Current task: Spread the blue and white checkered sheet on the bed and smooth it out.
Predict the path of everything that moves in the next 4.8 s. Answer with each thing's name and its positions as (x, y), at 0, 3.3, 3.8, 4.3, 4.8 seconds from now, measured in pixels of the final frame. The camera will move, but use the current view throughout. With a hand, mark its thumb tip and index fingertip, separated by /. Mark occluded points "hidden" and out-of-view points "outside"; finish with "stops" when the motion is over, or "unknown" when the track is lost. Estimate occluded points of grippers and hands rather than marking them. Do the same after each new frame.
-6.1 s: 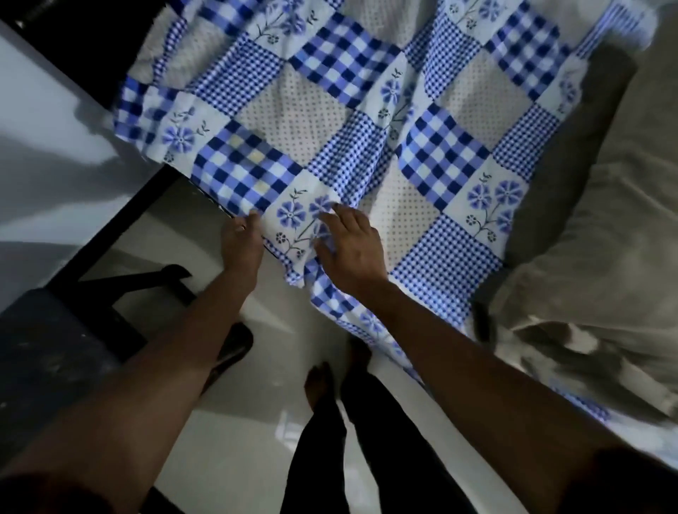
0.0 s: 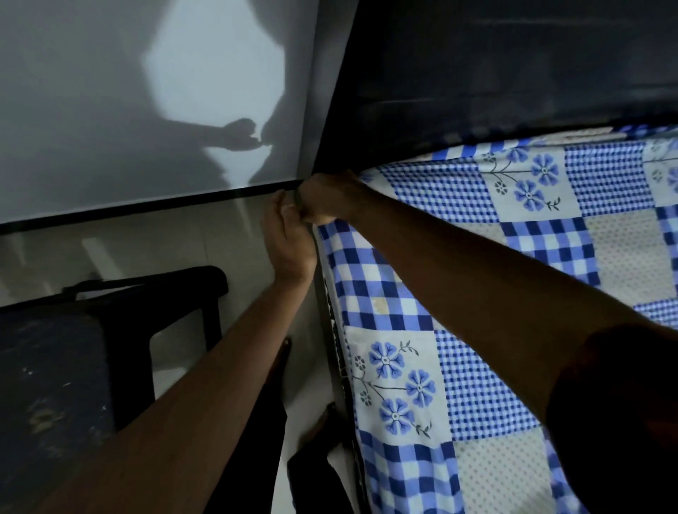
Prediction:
blue and white checkered bedsheet: (498, 318) hidden hidden (629, 297) outside

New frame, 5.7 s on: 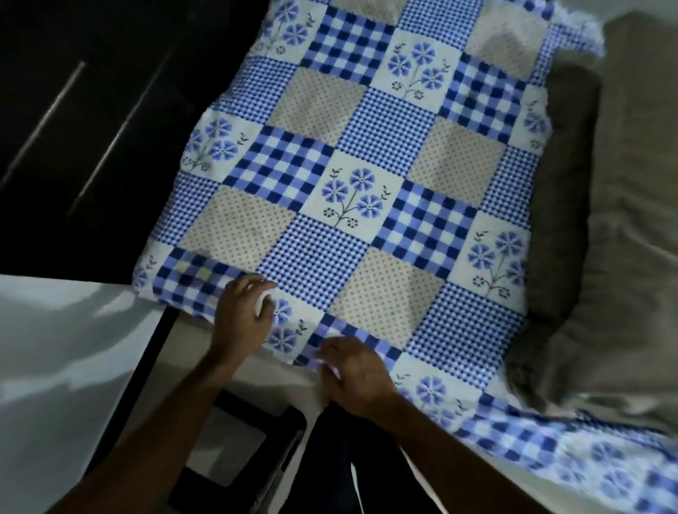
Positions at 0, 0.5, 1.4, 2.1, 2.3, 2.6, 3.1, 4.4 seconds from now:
blue and white checkered bedsheet: (371, 201) (521, 212) (521, 212) outside outside outside outside outside
left hand: (271, 297)/(272, 289) (431, 290)/(434, 284) outside/(629, 207) outside outside outside outside outside
right hand: (324, 365)/(315, 357) (557, 308)/(548, 291) outside outside outside outside outside outside

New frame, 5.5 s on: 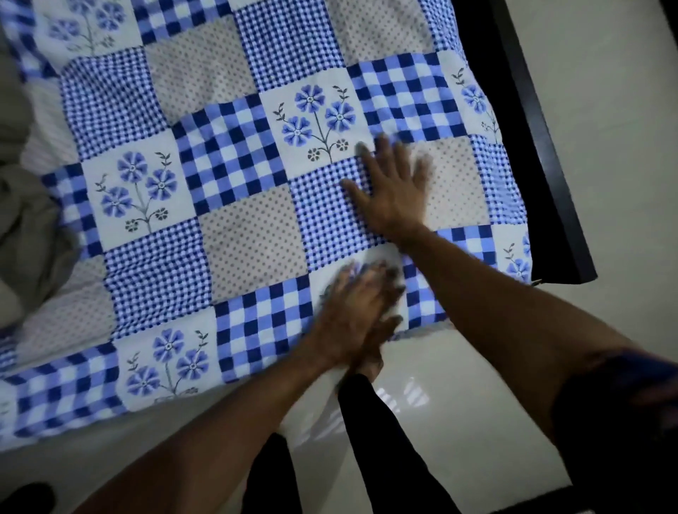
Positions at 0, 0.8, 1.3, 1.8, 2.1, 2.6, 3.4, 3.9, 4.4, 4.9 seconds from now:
blue and white checkered bedsheet: (254, 191) (187, 231) (127, 266) (133, 294) (136, 276) (226, 235) (263, 206) (290, 161) (250, 108) (268, 80)
left hand: (386, 306)/(386, 276) (198, 368)/(170, 340) (74, 360)/(61, 337) (90, 415)/(52, 393) (105, 386)/(88, 357) (245, 296)/(236, 259) (386, 311)/(382, 274) (293, 170)/(269, 140) (299, 90)/(286, 63) (269, 28)/(236, 5)
right hand: (347, 178)/(367, 141) (125, 301)/(127, 268) (125, 364)/(123, 342) (116, 411)/(100, 371) (107, 372)/(114, 332) (336, 342)/(366, 313) (484, 235)/(514, 224) (423, 161)/(452, 136) (297, 35)/(308, 27) (318, 6)/outside

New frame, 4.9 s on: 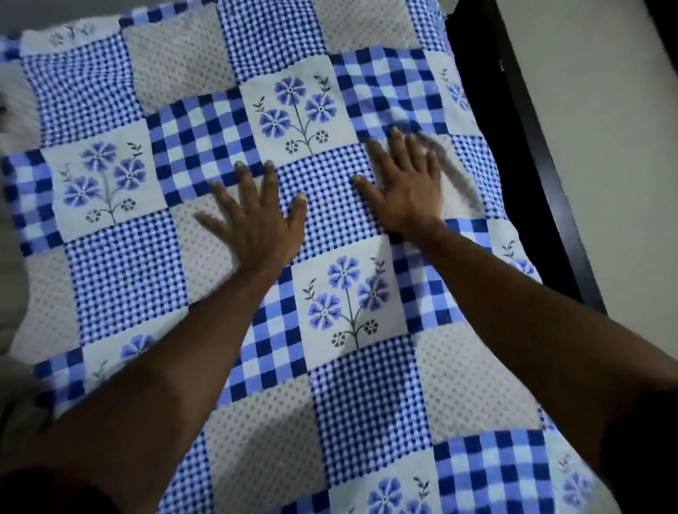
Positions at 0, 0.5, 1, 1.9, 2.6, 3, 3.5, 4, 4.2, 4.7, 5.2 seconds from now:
blue and white checkered bedsheet: (297, 244) (301, 207) (335, 211) (339, 168) (334, 174) (334, 179) (330, 202) (316, 224) (336, 247) (347, 306) (390, 351)
left hand: (301, 196)/(266, 168) (403, 151)/(394, 118) (373, 116)/(359, 81) (394, 40)/(405, 11) outside (398, 87)/(394, 55) (420, 101)/(413, 69) (444, 223)/(429, 180) (506, 295)/(495, 251) (439, 385)/(433, 342) (522, 428)/(523, 387)
right hand: (356, 177)/(375, 140) (417, 121)/(429, 105) (397, 90)/(417, 62) (403, 44)/(421, 22) (399, 46)/(424, 24) (428, 60)/(443, 36) (443, 136)/(465, 117) (478, 215)/(491, 193) (527, 222)/(536, 207) (460, 380)/(477, 347) (553, 422)/(558, 389)

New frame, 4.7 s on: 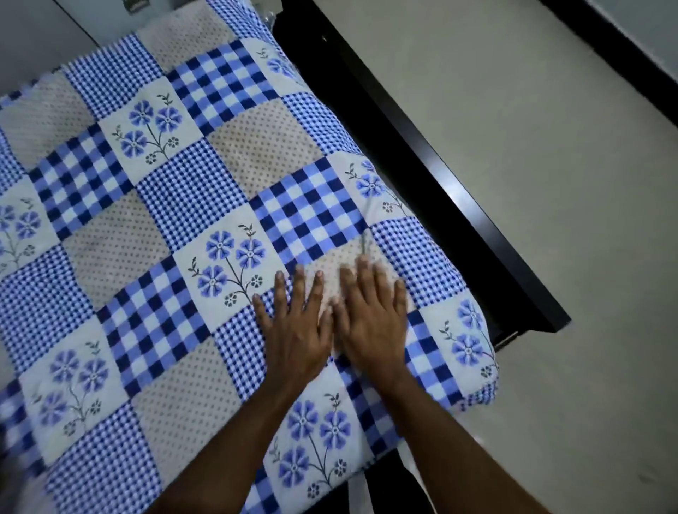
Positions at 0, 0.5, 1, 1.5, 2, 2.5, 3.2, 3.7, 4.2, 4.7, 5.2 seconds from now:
blue and white checkered bedsheet: (212, 265) (242, 285) (242, 299) (206, 285) (199, 280) (163, 254) (162, 238) (173, 207) (151, 202) (179, 189) (198, 181)
left hand: (327, 310)/(314, 276) (392, 316)/(387, 283) (429, 353)/(413, 308) (264, 320)/(244, 288) (210, 302)/(183, 274) (164, 269)/(144, 241) (174, 211)/(151, 189) (223, 136)/(207, 113) (106, 140)/(81, 122) (149, 81)/(125, 60) (177, 64)/(152, 42)
right hand: (340, 298)/(351, 267) (412, 300)/(420, 275) (462, 322)/(470, 321) (274, 322)/(281, 296) (262, 258)/(272, 226) (176, 256)/(187, 227) (192, 164)/(203, 136) (233, 105)/(251, 80) (117, 115)/(121, 90) (164, 60)/(178, 30) (196, 24)/(220, 2)

